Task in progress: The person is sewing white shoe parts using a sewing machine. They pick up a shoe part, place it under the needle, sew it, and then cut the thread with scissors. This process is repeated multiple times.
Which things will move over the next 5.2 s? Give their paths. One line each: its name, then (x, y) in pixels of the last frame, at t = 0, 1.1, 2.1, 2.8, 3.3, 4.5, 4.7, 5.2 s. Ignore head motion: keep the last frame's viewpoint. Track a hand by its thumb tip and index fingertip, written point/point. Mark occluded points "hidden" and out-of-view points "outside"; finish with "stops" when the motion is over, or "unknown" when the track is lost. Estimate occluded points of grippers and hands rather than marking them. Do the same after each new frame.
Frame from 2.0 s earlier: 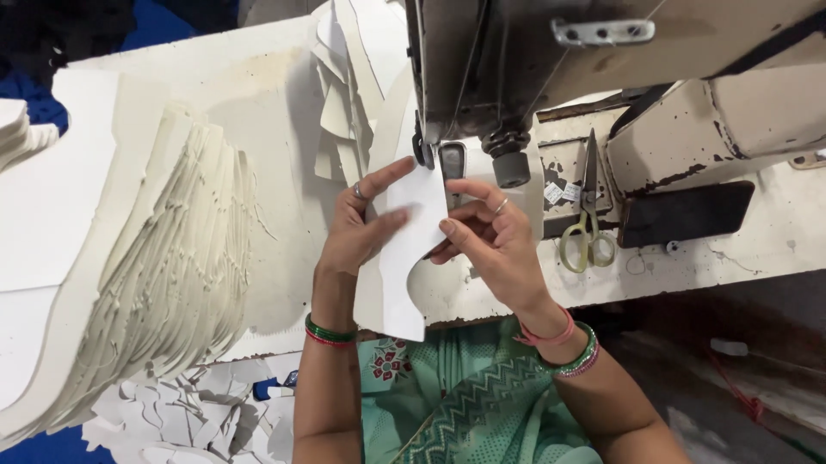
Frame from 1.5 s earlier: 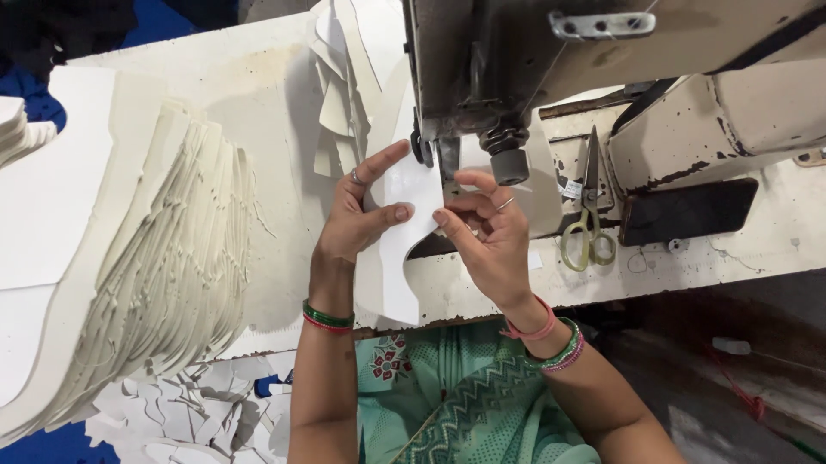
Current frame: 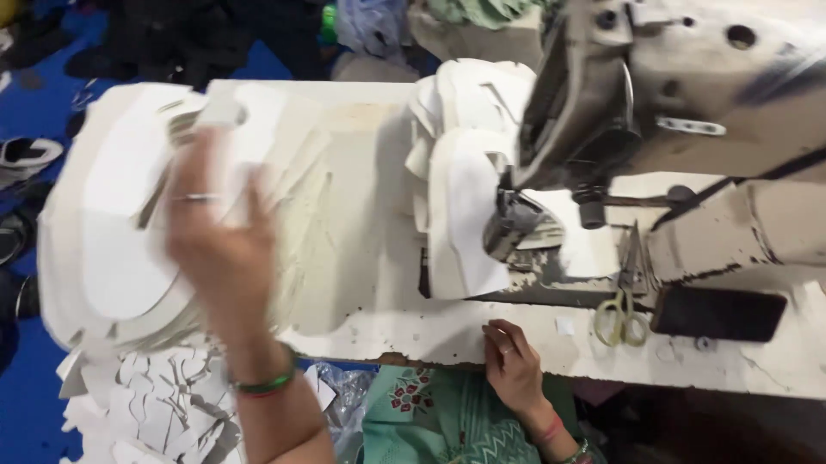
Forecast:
white shoe upper: (129, 206) (152, 129) (517, 337) (542, 301) (634, 316) (531, 245) (536, 241) (552, 227)
left hand: (264, 177)/(222, 141) (113, 221)/(46, 230) (445, 445)/(457, 397) (510, 349)/(508, 332) (581, 320)/(584, 306) (492, 235)/(465, 205) (496, 233)/(468, 203) (500, 224)/(473, 199)
right hand: (489, 343)/(485, 329) (474, 335)/(471, 329) (536, 408)/(530, 380) (582, 373)/(602, 336) (633, 365)/(674, 344) (552, 267)/(574, 241) (555, 266)/(579, 239) (561, 255)/(588, 224)

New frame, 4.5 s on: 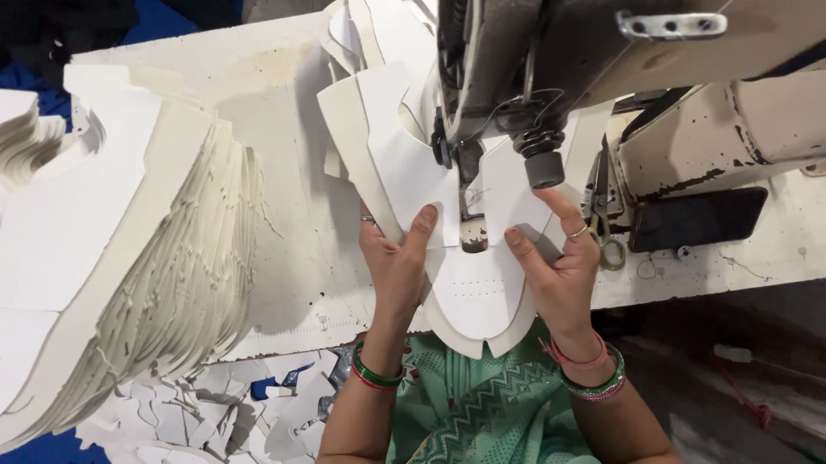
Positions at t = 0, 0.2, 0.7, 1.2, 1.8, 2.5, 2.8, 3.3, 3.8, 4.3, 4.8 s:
white shoe upper: (416, 58) (416, 58) (416, 58) hidden hidden (507, 96) (369, 67) stops
white shoe upper: (471, 226) (471, 225) (487, 216) (519, 180) (519, 180) (519, 180) (519, 180) (503, 252) (510, 248) (513, 227) (500, 208)
scissors with yellow-green handles: (600, 217) (600, 217) (600, 217) (603, 210) (587, 222) (531, 211) (588, 224) (598, 232) (615, 246) stops
left hand: (432, 208)/(395, 173) (436, 205)/(397, 171) (439, 192)/(403, 165) (347, 189)/(366, 217) (339, 13)/(357, 8) outside/(349, 3) (316, 125)/(279, 98) (435, 228)/(426, 187) (447, 221)/(427, 189) (443, 201)/(422, 168) (433, 181)/(418, 147)
right hand: (509, 231)/(531, 194) (512, 230)/(536, 191) (517, 216)/(544, 171) (601, 240)/(615, 220) (597, 246)/(584, 234) (535, 235)/(514, 201) (580, 244)/(595, 223) (608, 201)/(578, 161) (519, 227)/(527, 193) (514, 214)/(527, 171) (512, 196)/(517, 155)

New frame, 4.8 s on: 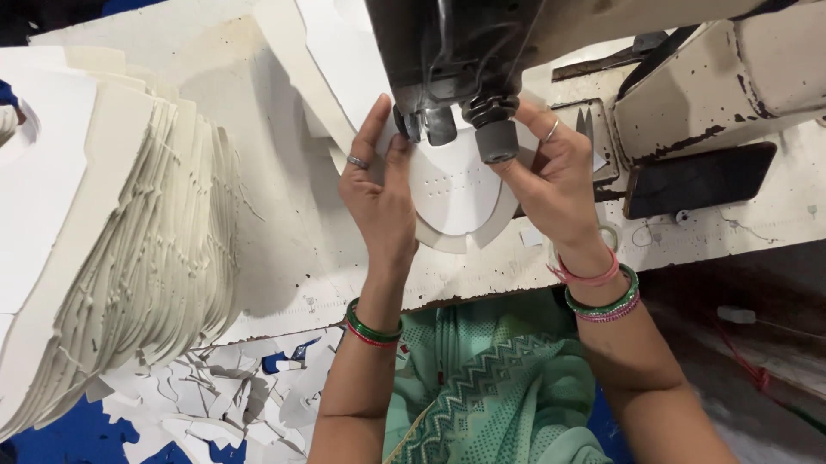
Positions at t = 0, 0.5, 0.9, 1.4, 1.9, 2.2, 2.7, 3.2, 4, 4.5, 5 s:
white shoe upper: (441, 150) (433, 136) (448, 136) (432, 147) (413, 173) (406, 167) (409, 180) (373, 205) (368, 208) (369, 187) (346, 153)
left hand: (402, 138)/(384, 100) (396, 116)/(395, 80) (410, 80)/(429, 77) (392, 226)/(346, 192) (451, 180)/(388, 132) (436, 179)/(381, 119) (414, 168)/(377, 83) (391, 153)/(395, 53) (408, 204)/(395, 143) (403, 198)/(387, 114) (397, 177)/(375, 90)
right hand: (487, 150)/(490, 103) (481, 171)/(497, 113) (453, 216)/(488, 152) (492, 132)/(486, 112) (465, 146)/(436, 133) (468, 152)/(429, 137) (471, 161)/(425, 124) (435, 183)/(419, 135) (447, 210)/(443, 177) (436, 191)/(445, 144) (442, 228)/(440, 214)

